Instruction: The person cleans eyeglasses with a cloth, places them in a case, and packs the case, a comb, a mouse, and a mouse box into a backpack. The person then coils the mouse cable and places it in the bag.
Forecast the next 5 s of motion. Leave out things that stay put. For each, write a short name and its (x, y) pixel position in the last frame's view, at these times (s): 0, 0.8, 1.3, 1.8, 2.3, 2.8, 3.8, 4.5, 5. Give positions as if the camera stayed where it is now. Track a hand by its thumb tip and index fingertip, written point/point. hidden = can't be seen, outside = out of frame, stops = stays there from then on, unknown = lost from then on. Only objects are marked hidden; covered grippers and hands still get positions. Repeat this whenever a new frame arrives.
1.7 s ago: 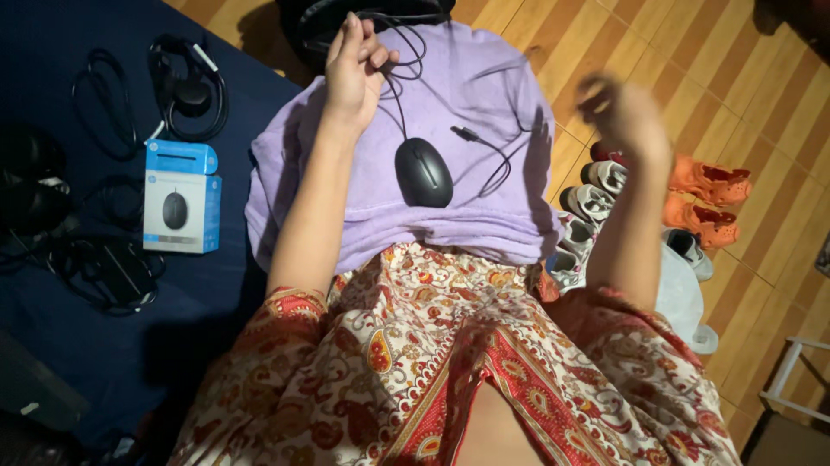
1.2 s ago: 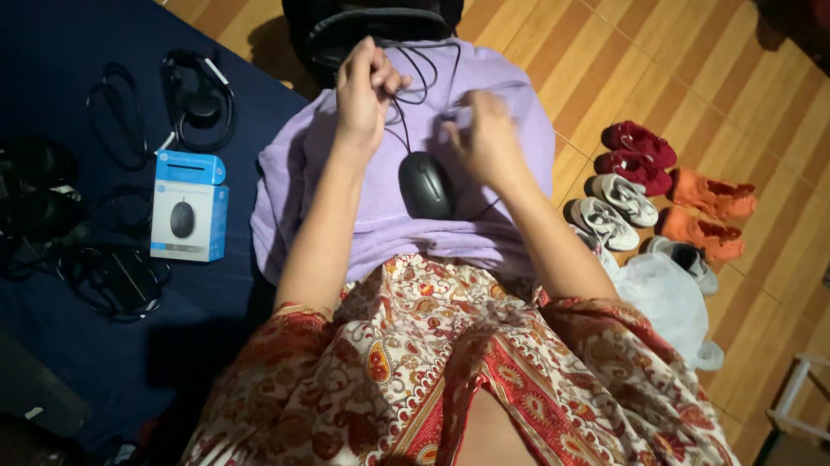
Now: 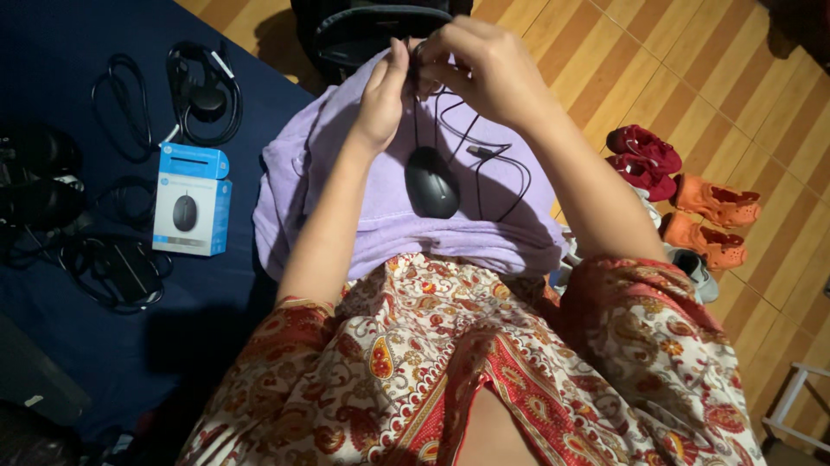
left hand: (397, 43)/(432, 54) (382, 41)/(399, 66) (315, 34)/(342, 62) (341, 30)/(364, 63) (346, 29)/(368, 69) (321, 36)/(349, 54) (374, 28)/(404, 45) (358, 27)/(379, 61) (355, 26)/(375, 66)
right hand: (430, 74)/(437, 59) (424, 76)/(426, 59) (572, 100)/(558, 87) (648, 106)/(641, 87) (449, 85)/(476, 37) (481, 112)/(483, 103) (399, 42)/(415, 30) (400, 93)/(406, 54) (401, 100)/(404, 89)

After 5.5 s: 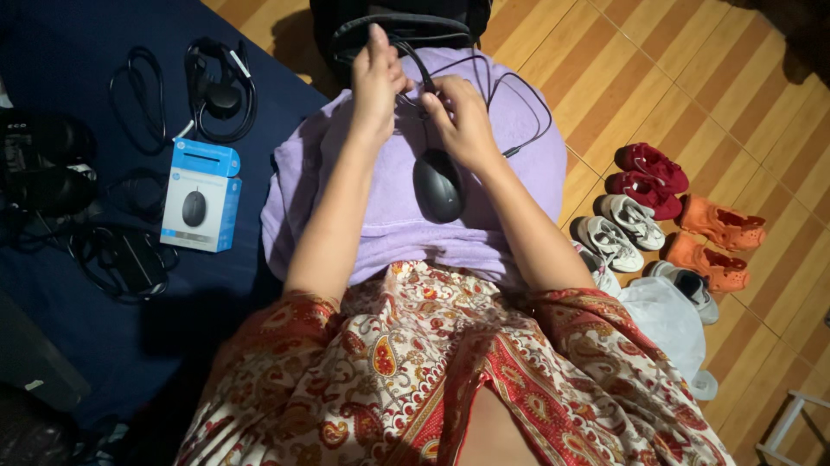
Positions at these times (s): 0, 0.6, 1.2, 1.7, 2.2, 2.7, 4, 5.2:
left hand: (372, 29)/(388, 62) (365, 28)/(381, 70) (356, 34)/(381, 58) (383, 33)/(406, 40) (420, 53)/(444, 60) (398, 30)/(417, 51) (383, 18)/(394, 52) (363, 31)/(384, 42)
right hand: (426, 98)/(432, 90) (509, 92)/(519, 84) (514, 132)/(522, 109) (468, 157)/(469, 152) (452, 80)/(465, 44) (499, 38)/(515, 13) (472, 112)/(483, 88) (492, 157)/(486, 152)

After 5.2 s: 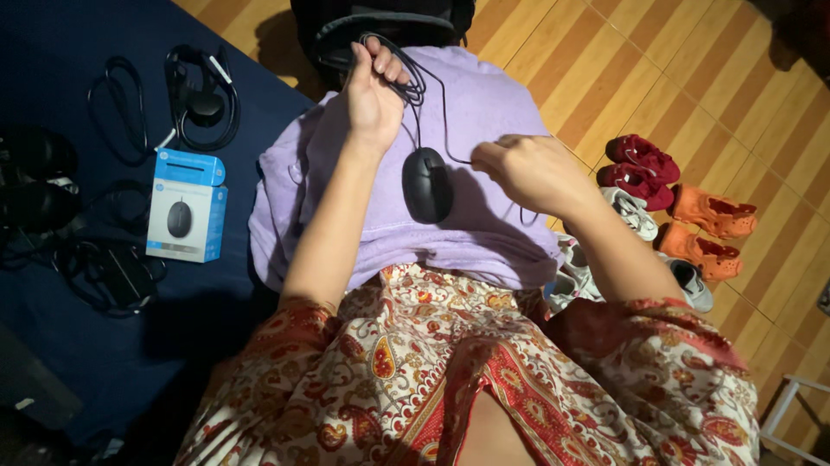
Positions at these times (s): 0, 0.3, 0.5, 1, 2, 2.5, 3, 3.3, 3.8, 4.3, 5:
left hand: (353, 44)/(374, 54) (370, 46)/(398, 47) (387, 52)/(421, 55) (402, 61)/(414, 47) (382, 53)/(404, 69) (413, 69)/(419, 65) (437, 80)/(441, 105) (431, 69)/(438, 88) (432, 66)/(441, 74) (461, 103)/(468, 103) (441, 88)/(442, 103)
right hand: (486, 165)/(480, 160) (451, 147)/(443, 144) (447, 85)/(440, 79) (423, 57)/(416, 57) (435, 97)/(443, 78) (528, 51)/(511, 43) unknown

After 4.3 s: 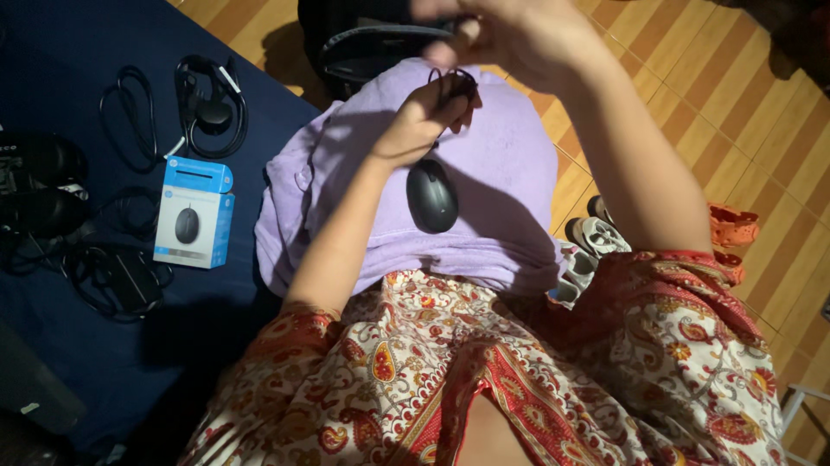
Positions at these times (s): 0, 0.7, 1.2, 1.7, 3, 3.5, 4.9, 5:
left hand: (466, 106)/(473, 106) (445, 91)/(446, 105) (437, 81)/(424, 109) (415, 63)/(414, 93) (428, 49)/(423, 100) (463, 85)/(461, 70) (400, 37)/(421, 53) (380, 35)/(404, 45)
right hand: (460, 1)/(445, 18) (495, 24)/(490, 18) unknown

